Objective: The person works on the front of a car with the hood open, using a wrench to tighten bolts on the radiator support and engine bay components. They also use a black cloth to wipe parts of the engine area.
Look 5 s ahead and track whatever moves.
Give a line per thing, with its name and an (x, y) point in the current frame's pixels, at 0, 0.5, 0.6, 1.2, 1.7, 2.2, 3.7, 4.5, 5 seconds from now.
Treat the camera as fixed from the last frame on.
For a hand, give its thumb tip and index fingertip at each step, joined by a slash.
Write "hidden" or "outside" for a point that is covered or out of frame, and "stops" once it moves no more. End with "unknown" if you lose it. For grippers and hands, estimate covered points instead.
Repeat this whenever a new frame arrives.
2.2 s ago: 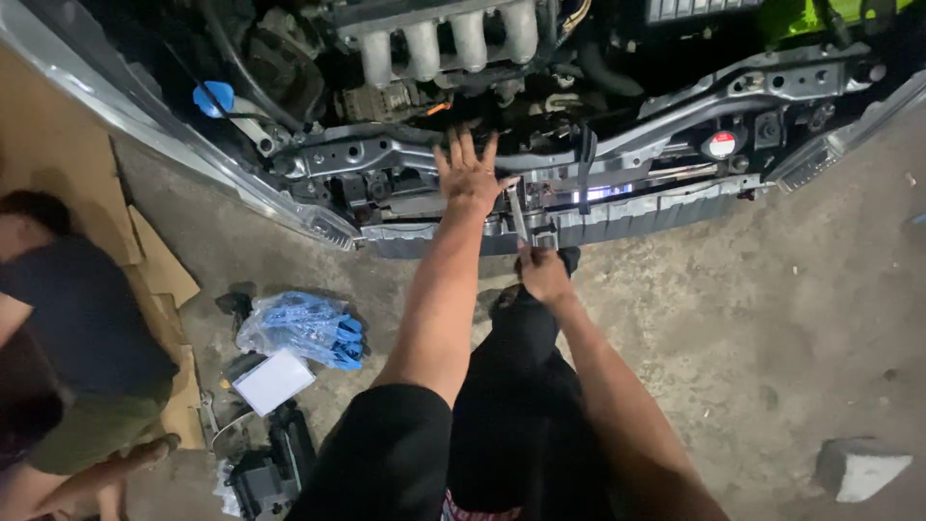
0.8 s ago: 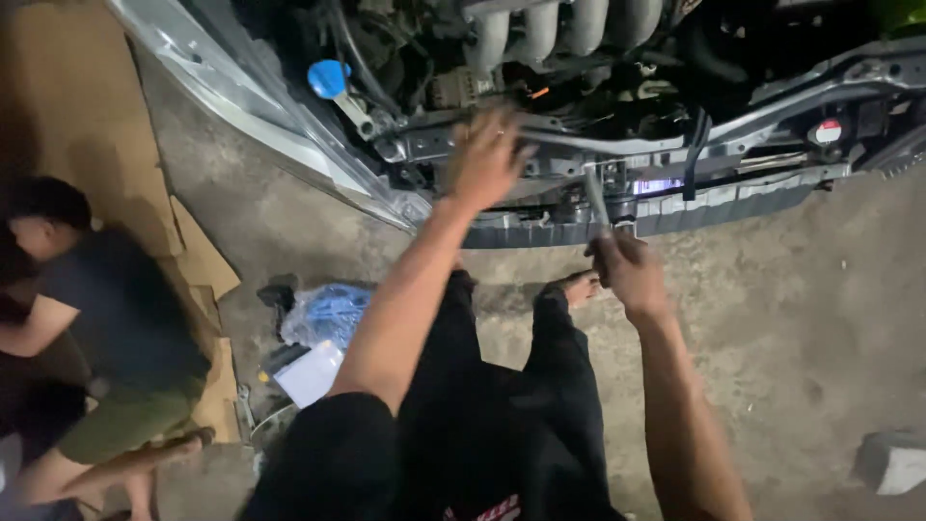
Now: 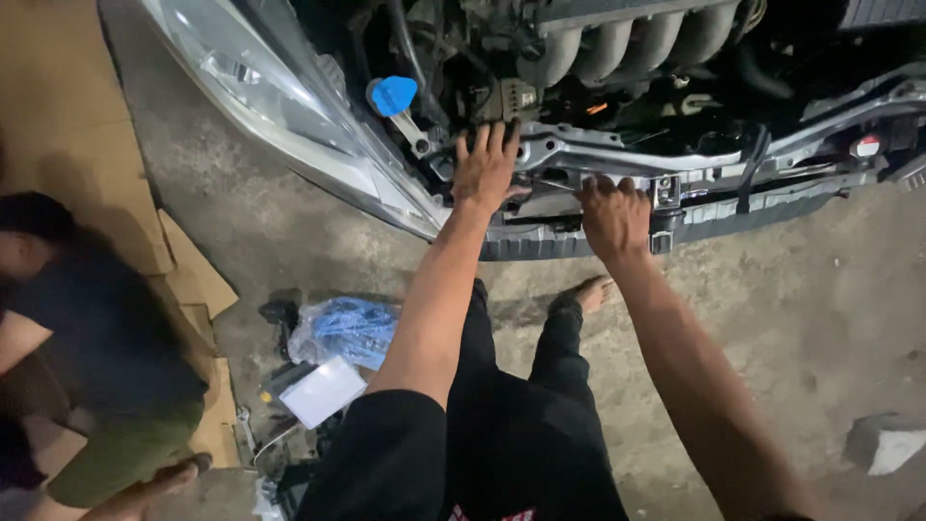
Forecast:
right hand: (580, 193)/(593, 191) (584, 194)/(588, 207) (588, 201)/(590, 210) (572, 204)/(577, 211) (596, 200)/(605, 209) (576, 194)/(581, 203) (590, 204)/(600, 211) (586, 203)/(590, 207) (598, 206)/(604, 215)

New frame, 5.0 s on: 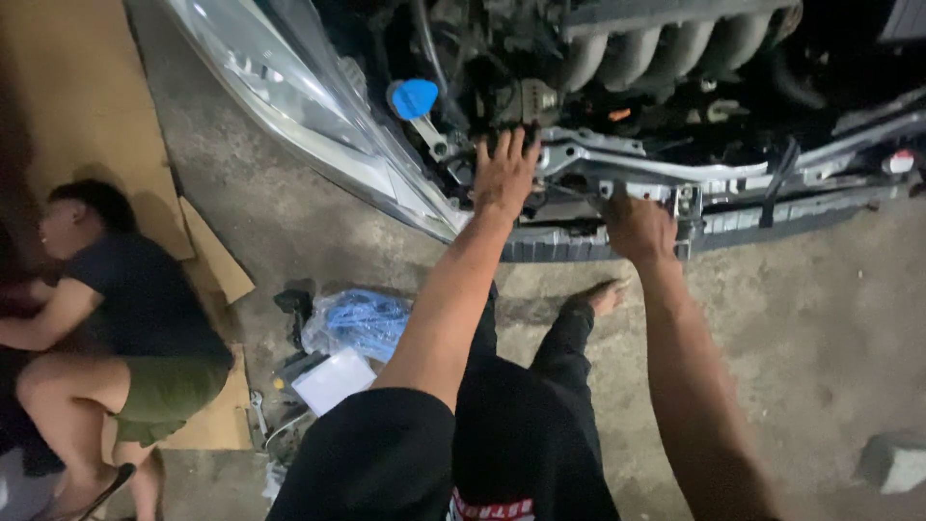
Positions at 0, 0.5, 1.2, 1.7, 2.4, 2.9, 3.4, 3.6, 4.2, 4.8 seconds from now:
silver ratchet wrench: (583, 198) (585, 195) (587, 195) (579, 189) (582, 198) (583, 200) (575, 203) (579, 200) (583, 196) (557, 206)
left hand: (530, 181)/(533, 145) (530, 185)/(533, 144) (535, 181)/(537, 141) (531, 169)/(538, 140) (527, 167)/(535, 143) (532, 173)/(539, 143) (533, 170)/(537, 142) (532, 179)/(534, 143) (535, 185)/(539, 139) (491, 205)/(494, 143)
right hand: (615, 216)/(620, 225) (608, 209)/(614, 207) (609, 206)/(614, 211) (600, 202)/(609, 206) (598, 209)/(610, 216) (608, 216)/(616, 222) (595, 220)/(599, 231) (599, 209)/(609, 226) (602, 218)/(614, 226) (574, 224)/(583, 227)

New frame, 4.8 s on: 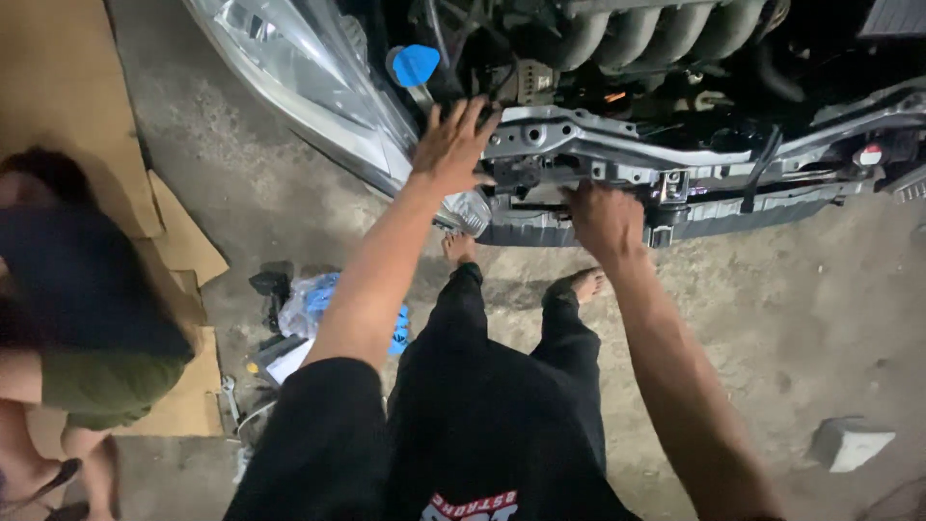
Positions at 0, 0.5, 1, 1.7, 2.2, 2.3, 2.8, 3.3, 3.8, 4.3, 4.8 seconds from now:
silver ratchet wrench: (554, 184) (550, 169) (544, 176) (549, 175) (548, 174) (541, 174) (550, 166) (543, 173) (541, 174) (548, 180) (540, 178)
left hand: (489, 181)/(495, 118) (509, 174)/(503, 109) (496, 172)/(502, 115) (498, 173)/(503, 117) (503, 168)/(503, 117) (507, 172)/(503, 118) (498, 171)/(504, 115) (506, 170)/(504, 115) (504, 173)/(502, 120) stops
right hand: (571, 202)/(579, 205) (575, 179)/(583, 185) (575, 193)/(584, 200) (591, 188)/(592, 196) (563, 189)/(572, 197) (556, 189)/(566, 195) (581, 182)/(592, 188) (564, 192)/(572, 198) (559, 189)/(566, 196) (576, 196)/(587, 201) (560, 201)/(564, 205)

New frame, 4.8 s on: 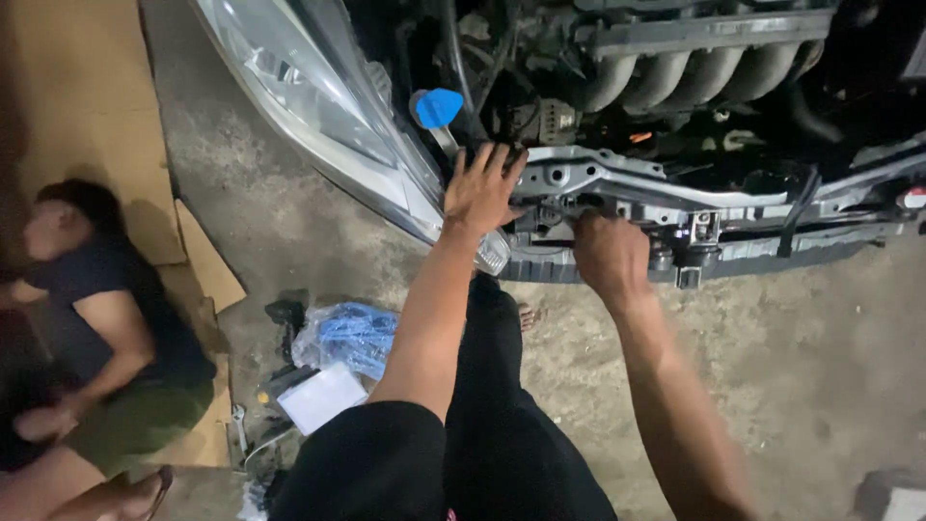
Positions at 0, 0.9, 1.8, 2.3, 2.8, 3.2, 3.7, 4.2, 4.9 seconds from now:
silver ratchet wrench: (561, 216) (556, 215) (549, 217) (562, 213) (556, 223) (514, 238) (509, 239) (497, 244) (491, 245)
left hand: (519, 213)/(525, 156) (515, 209)/(521, 160) (506, 208)/(520, 161) (509, 208)/(523, 160) (521, 205)/(521, 160) (485, 211)/(443, 143) (491, 209)/(454, 157) (493, 211)/(453, 166) (494, 212)/(450, 158)
right hand: (582, 240)/(587, 243) (570, 223)/(582, 227) (569, 232)/(576, 236) (586, 224)/(603, 231) (581, 241)/(588, 246) (536, 256)/(536, 276) (525, 259)/(532, 273) (499, 259)/(491, 285) (492, 259)/(480, 282)

